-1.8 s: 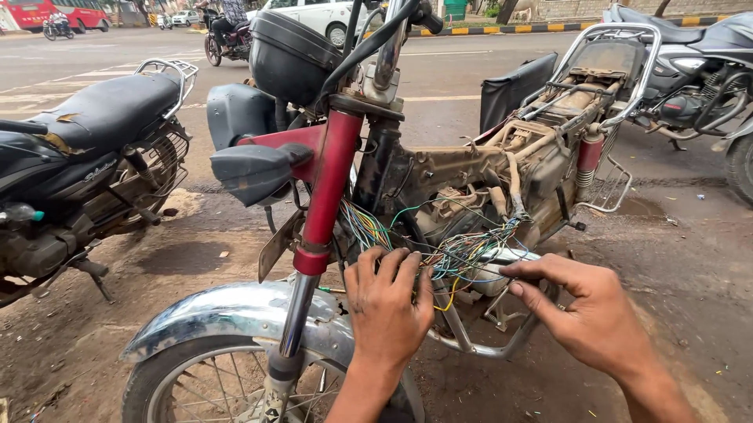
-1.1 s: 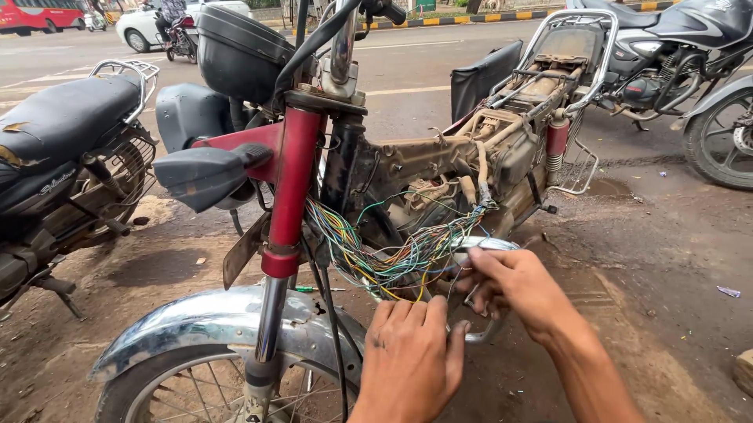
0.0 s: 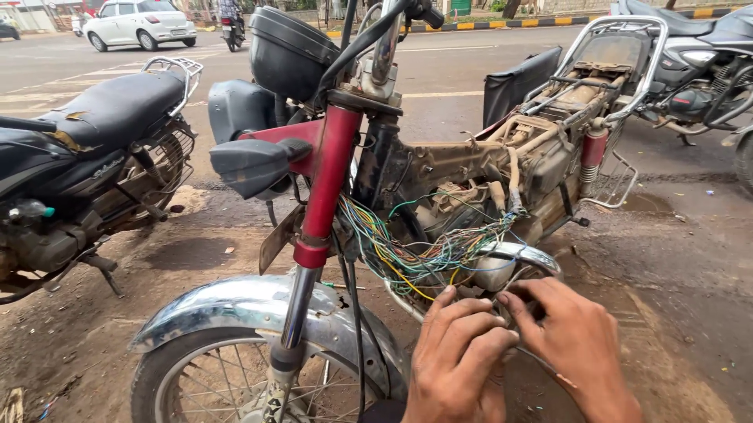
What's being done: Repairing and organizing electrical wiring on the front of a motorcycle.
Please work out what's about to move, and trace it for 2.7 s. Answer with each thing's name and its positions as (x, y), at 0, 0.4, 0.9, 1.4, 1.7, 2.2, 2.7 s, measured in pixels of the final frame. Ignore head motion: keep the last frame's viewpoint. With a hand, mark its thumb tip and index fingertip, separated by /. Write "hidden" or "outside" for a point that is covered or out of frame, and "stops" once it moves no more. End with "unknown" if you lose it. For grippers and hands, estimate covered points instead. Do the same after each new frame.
thin black wire: (518, 343) (538, 284) (537, 250) (537, 224) (539, 205) (524, 199) (540, 206)
multicolored wire bundle: (424, 256) (424, 256) (424, 256) (431, 251) (431, 251) (422, 251) (453, 244)
left hand: (508, 347)/(510, 336) (511, 303)/(525, 279) (509, 291)/(523, 253) (412, 242)/(414, 221) (403, 248)/(403, 225) (393, 257)/(380, 222) (445, 243)/(445, 222)
right hand: (513, 296)/(522, 282) (472, 268)/(459, 250) (500, 271)/(490, 259) (505, 234)/(509, 227) (511, 215)/(514, 204) (511, 206)/(513, 195) (527, 217)/(516, 212)

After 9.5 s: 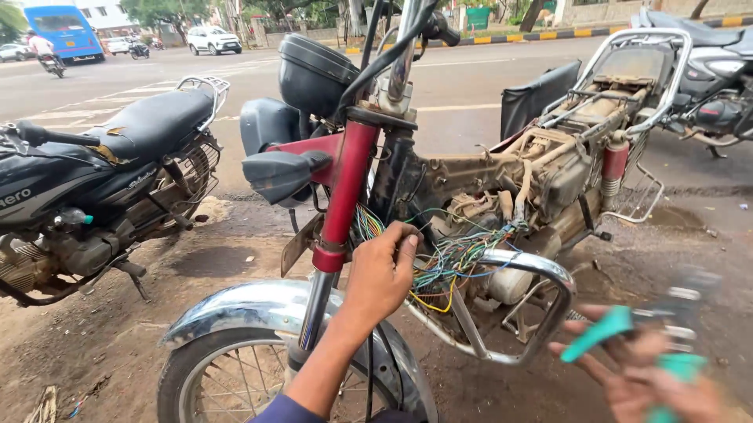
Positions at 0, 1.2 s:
green-handled wire stripper: (653, 335) (439, 269)
multicolored wire bundle: (441, 258) (424, 255)
right hand: (572, 373)/(579, 335) (434, 286)/(449, 241)

